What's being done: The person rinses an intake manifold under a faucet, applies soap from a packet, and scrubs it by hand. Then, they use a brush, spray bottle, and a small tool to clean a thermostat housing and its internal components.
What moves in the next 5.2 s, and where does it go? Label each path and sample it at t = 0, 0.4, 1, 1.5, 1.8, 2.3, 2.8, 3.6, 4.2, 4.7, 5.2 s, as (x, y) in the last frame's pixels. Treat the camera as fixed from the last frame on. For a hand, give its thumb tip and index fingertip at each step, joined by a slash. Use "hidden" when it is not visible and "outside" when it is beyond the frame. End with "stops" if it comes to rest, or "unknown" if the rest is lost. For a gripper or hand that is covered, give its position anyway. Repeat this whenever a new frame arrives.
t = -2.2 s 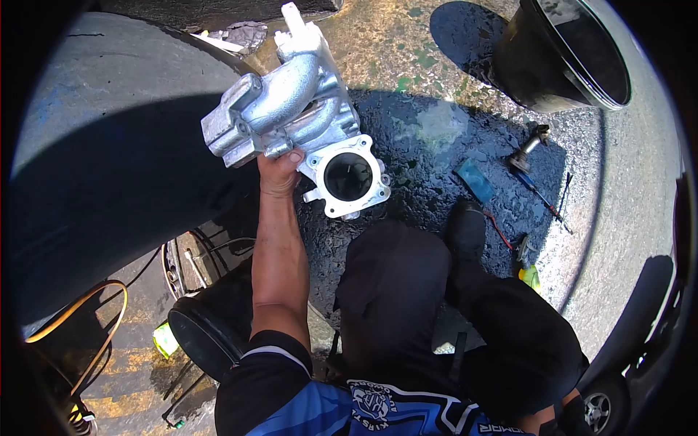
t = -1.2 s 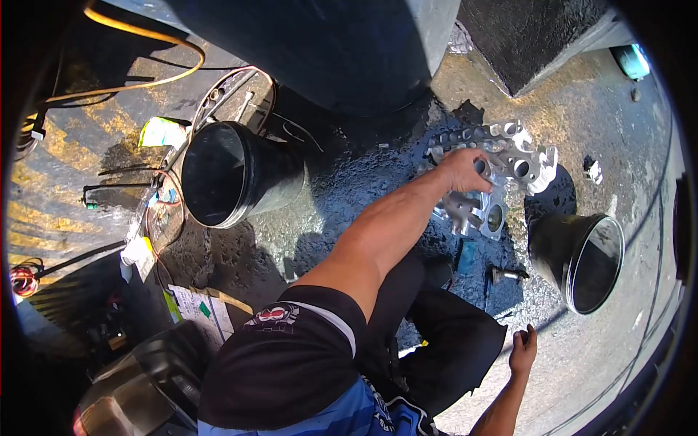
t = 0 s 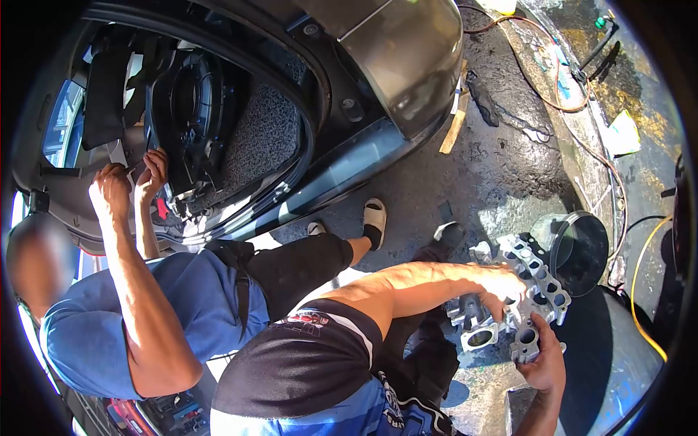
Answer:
silver aluminum intake manifold: (513, 296) (568, 225) (587, 116) (590, 26) (582, 20) (571, 22) (572, 28) (573, 21) (566, 17) (566, 22) (572, 20)
left hand: (496, 321)/(519, 299) (534, 260)/(554, 239) (582, 153)/(582, 138) (585, 58)/(581, 58) (574, 29)/(573, 30) (567, 31)/(567, 31) (567, 37)/(569, 38) (563, 27)/(566, 25) (558, 25)/(561, 25) (559, 31)/(562, 30) (571, 34)/(572, 32)
right hand: (518, 360)/(536, 316) (564, 274)/(563, 234) (598, 147)/(584, 119) (603, 34)/(600, 23) unknown

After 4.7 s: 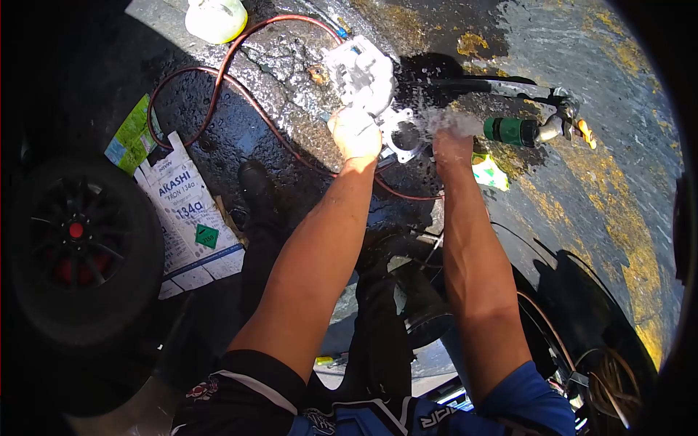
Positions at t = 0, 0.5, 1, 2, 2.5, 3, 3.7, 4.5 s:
silver aluminum intake manifold: (368, 89) (380, 79) (346, 92) (374, 95) (403, 105) (414, 117) (404, 116) (404, 116)
green detergent packet: (490, 171) (490, 171) (490, 171) (490, 171) (490, 171) (490, 171) (482, 173) (507, 236)
left hand: (347, 105)/(353, 92) (381, 107)/(385, 93) (363, 119)/(357, 101) (416, 130)/(407, 117) (413, 142)/(404, 134) (497, 129)/(488, 95) (533, 237)/(545, 211) (477, 217)/(485, 206)
right hand: (435, 112)/(441, 108) (449, 116)/(445, 113) (431, 124)/(426, 122) (480, 177)/(476, 174) (444, 117)/(426, 113) (434, 134)/(429, 129) (501, 184)/(508, 192) (540, 255)/(543, 252)

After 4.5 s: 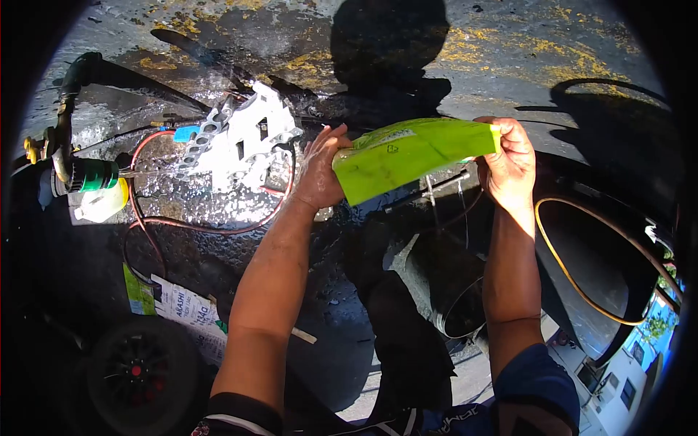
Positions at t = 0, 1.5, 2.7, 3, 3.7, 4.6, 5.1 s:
green detergent packet: (412, 156) (297, 200) (433, 198) (418, 114) (322, 125) stops
left hand: (355, 168)/(353, 145) (253, 235)/(254, 229) (381, 187)/(354, 184) (377, 124)/(355, 127) (247, 196)/(268, 170) (145, 258)/(155, 234) (168, 267)/(153, 227)
right hand: (484, 139)/(485, 129) (349, 213)/(341, 194) (491, 235)/(490, 234) (547, 228)/(532, 240) (270, 168)/(268, 176) (160, 223)/(138, 245) (191, 194)/(171, 195)

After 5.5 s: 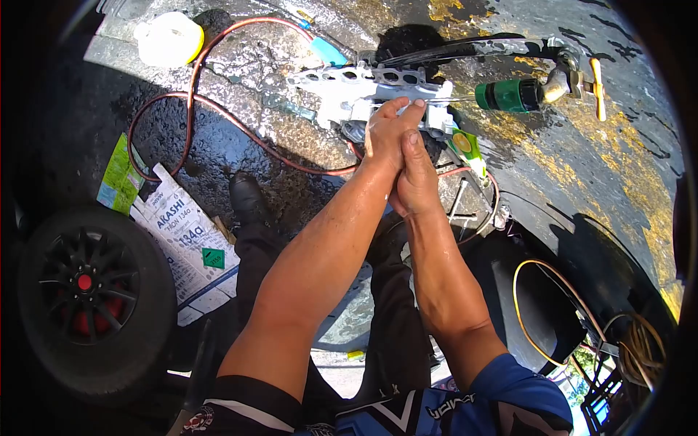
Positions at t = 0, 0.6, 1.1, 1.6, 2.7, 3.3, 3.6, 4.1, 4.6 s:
yellow faucet T-handle: (598, 89) (588, 62) (592, 75) (596, 89) stops
left hand: (421, 101)/(406, 105) (416, 41)/(426, 52) (431, 48)/(437, 61) (419, 67)/(425, 80) (444, 116)/(405, 75) (407, 67)/(409, 72) (406, 58)/(404, 66) (376, 61)/(385, 64) (415, 99)/(408, 97)
right hand: (417, 129)/(384, 121) (579, 70)/(576, 59) (566, 73)/(575, 49) (402, 96)/(396, 100) (414, 57)/(405, 58) (400, 67)/(384, 72) (380, 93)/(377, 90) (392, 89)/(380, 90) (388, 84)/(373, 87)

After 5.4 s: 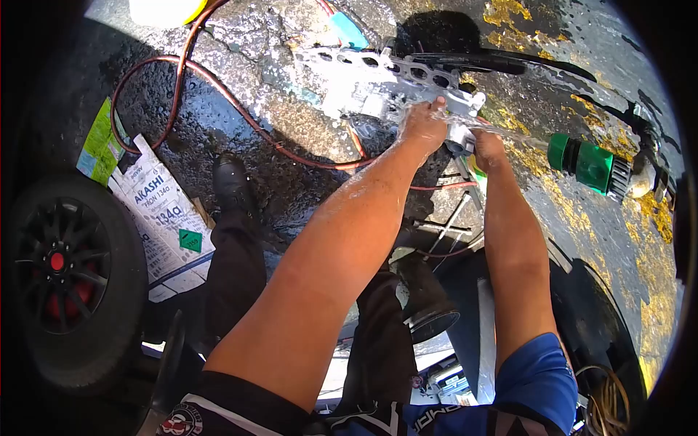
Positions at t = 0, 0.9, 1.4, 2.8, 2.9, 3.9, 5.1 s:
silver aluminum intake manifold: (398, 94) (355, 69) (340, 80) (367, 98) (374, 96) (374, 98) (350, 100)
yellow faucet T-handle: (667, 183) (667, 183) (667, 183) hidden hidden (676, 209) (676, 209)
left hand: (446, 107)/(436, 111) (338, 88)/(342, 93) (365, 86)/(321, 98) (372, 101)/(359, 100) (385, 92)/(371, 90) (410, 100)/(402, 97) (395, 142)/(388, 139)
right hand: (469, 119)/(467, 117) (403, 81)/(392, 86) (429, 91)/(409, 87) unknown

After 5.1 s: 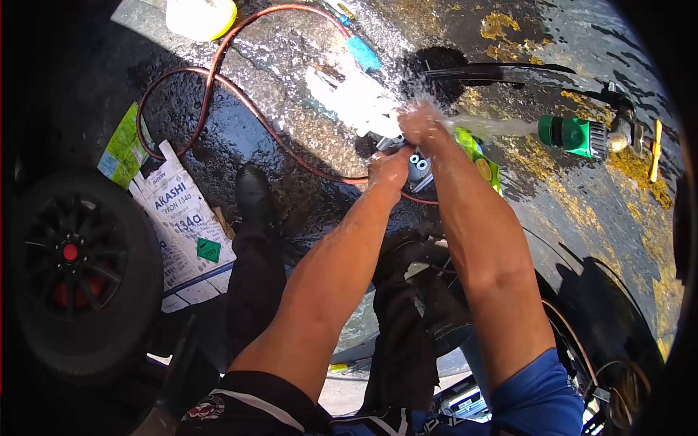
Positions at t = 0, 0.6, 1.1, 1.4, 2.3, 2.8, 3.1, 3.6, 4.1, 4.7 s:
silver aluminum intake manifold: (369, 114) (387, 85) (413, 90) (411, 87) (396, 70) (399, 81) (394, 81) (409, 81) (451, 78) (407, 131)
left hand: (412, 148)/(405, 146) (441, 153)/(416, 138) (441, 139)/(422, 95) (442, 140)/(421, 96) (433, 127)/(406, 76) (429, 129)/(418, 105) (427, 118)/(395, 94) (442, 121)/(395, 103) (513, 123)/(437, 98) (412, 93)/(413, 107)
right hand: (392, 119)/(396, 119) (426, 124)/(422, 115) (433, 126)/(423, 113) (449, 109)/(433, 104) (439, 97)/(422, 88) (425, 123)/(422, 111) (428, 114)/(420, 107) (466, 120)/(449, 111) (502, 128)/(494, 128) (476, 175)/(479, 181)

